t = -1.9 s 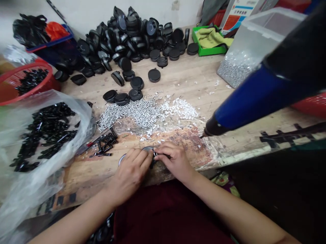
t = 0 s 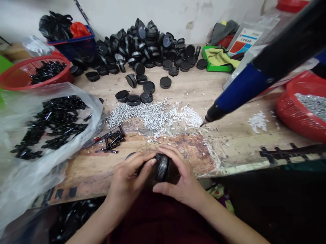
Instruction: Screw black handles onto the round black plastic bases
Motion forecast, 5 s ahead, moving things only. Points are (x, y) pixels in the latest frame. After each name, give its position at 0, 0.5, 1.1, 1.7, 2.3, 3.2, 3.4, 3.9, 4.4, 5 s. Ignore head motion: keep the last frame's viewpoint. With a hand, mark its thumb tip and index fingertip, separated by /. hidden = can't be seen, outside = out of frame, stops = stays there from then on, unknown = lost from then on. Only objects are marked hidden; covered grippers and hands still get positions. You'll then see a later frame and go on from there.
round black plastic base: (161, 168) (163, 154) (164, 150) (166, 150) (166, 156) (166, 157) (165, 157) (160, 155) (124, 156) (107, 146)
black crank handle: hidden (163, 155) (167, 151) (170, 155) (169, 164) (171, 164) (169, 165) (163, 157) (123, 149) (100, 139)
left hand: (153, 163)/(158, 155) (153, 162)/(157, 151) (155, 130)/(155, 134) (162, 146)/(165, 144) (160, 153)/(165, 153) (159, 163)/(168, 156) (160, 163)/(167, 153) (166, 169)/(162, 144) (137, 158)/(128, 138) (110, 144)/(113, 138)
right hand: (153, 188)/(160, 150) (167, 156)/(164, 144) (169, 151)/(170, 139) (170, 152)/(172, 137) (172, 158)/(171, 136) (171, 158)/(172, 137) (170, 158)/(172, 137) (163, 155)/(164, 140) (129, 149)/(131, 143) (125, 121)/(125, 122)

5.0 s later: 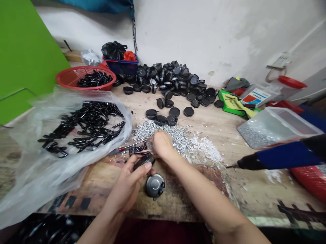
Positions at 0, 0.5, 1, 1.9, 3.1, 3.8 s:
round black plastic base: (144, 162) (145, 164) (158, 173) (191, 190) (181, 190) (181, 191)
black crank handle: (140, 153) (141, 154) (157, 162) (191, 177) (181, 178) (183, 180)
left hand: (150, 161)/(149, 154) (149, 164)/(149, 155) (172, 178)/(162, 159) (208, 197)/(196, 179) (195, 190)/(188, 185) (196, 192)/(188, 191)
right hand: (153, 138)/(152, 139) (162, 143)/(155, 139) (169, 170)/(177, 172) (212, 184)/(217, 179) (263, 226)/outside unknown

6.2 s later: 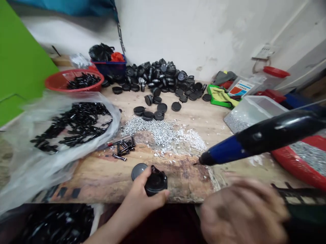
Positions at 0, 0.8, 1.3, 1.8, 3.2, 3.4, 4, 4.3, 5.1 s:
round black plastic base: (156, 183) (106, 174) (109, 171) stops
black crank handle: (154, 172) hidden hidden (106, 168) stops
black crank handle: hidden hidden hidden hidden (147, 154) (151, 155) (152, 162) (147, 160) (153, 173)
left hand: (167, 191)/(163, 176) (114, 178)/(111, 163) unknown
right hand: (189, 190)/(215, 168) (111, 173)/(110, 168) (184, 141)/(180, 140) (189, 142)/(186, 142) (155, 155)/(159, 152) (154, 159)/(157, 157) (152, 165)/(159, 160) (146, 166)/(156, 159) (148, 176)/(145, 171)

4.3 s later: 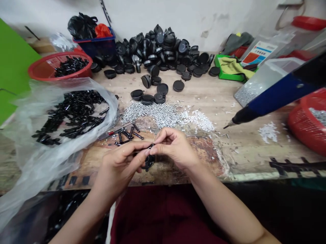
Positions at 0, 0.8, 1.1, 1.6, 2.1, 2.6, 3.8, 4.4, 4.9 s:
round black plastic base: (148, 161) (149, 162) (149, 162) (150, 161) (150, 159) (156, 164) (177, 153) (181, 151) (177, 153)
black crank handle: (150, 147) (158, 159) (161, 159) (162, 160) (162, 160) hidden (174, 154) (182, 154) (182, 159)
left hand: (149, 153)/(151, 146) (148, 164)/(152, 162) (150, 162)/(153, 161) (150, 167)/(155, 161) (146, 168)/(156, 165) (151, 162)/(153, 154) (162, 147)/(162, 147) (170, 137)/(167, 142) (171, 150)/(176, 147)
right hand: (148, 153)/(159, 145) (153, 163)/(150, 158) (154, 164)/(151, 156) (155, 163)/(151, 157) (155, 161)/(151, 158) (148, 184)/(158, 150) (181, 156)/(181, 145) (186, 154)/(185, 144) (181, 154)/(181, 143)

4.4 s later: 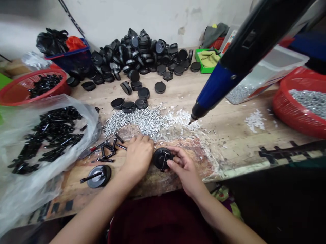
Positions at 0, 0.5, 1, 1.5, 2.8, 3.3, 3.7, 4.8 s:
round black plastic base: (162, 159) (154, 164) (149, 168) (144, 173) (110, 161) (99, 158) (101, 161) (119, 170)
black crank handle: (165, 161) (160, 169) (152, 176) (149, 180) (101, 154) (92, 152) (93, 153) (115, 161)
left hand: (153, 145)/(152, 149) (148, 162)/(152, 158) (141, 167)/(147, 164) (139, 171)/(143, 167) (115, 161)/(114, 148) (97, 157)/(104, 148) (101, 159)/(106, 150) (130, 172)/(125, 153)
right hand: (167, 161)/(168, 150) (160, 164)/(160, 152) (156, 169)/(153, 155) (151, 173)/(149, 159) (121, 144)/(121, 146) (123, 125)/(121, 127) (103, 147)/(93, 149) (126, 162)/(124, 155)

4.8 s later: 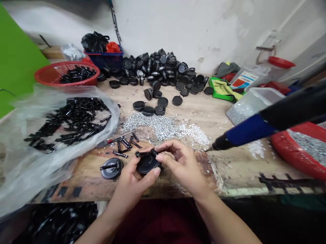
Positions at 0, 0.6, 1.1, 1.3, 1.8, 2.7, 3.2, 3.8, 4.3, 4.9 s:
blue and black electric screwdriver: (270, 120) (254, 98) (283, 196) (279, 197) hidden hidden (251, 128) stops
round black plastic base: (147, 163) (160, 169) (157, 169) (156, 170) (157, 169) (157, 173) (152, 179) (131, 176) (131, 174) (129, 174)
black crank handle: (145, 154) (156, 158) (155, 158) (154, 159) (155, 158) (157, 163) (152, 172) (140, 171) (133, 170) (127, 174)
left hand: (159, 167)/(152, 150) (164, 168)/(164, 162) (167, 167)/(164, 166) (167, 168)/(164, 166) (167, 167)/(163, 168) (170, 174)/(164, 172) (161, 182)/(159, 168) (131, 178)/(134, 161) (135, 180)/(131, 161) (132, 144)/(129, 148)
right hand: (158, 157)/(158, 150) (227, 114)/(257, 93) (214, 167)/(224, 152) (203, 171)/(204, 162) unknown

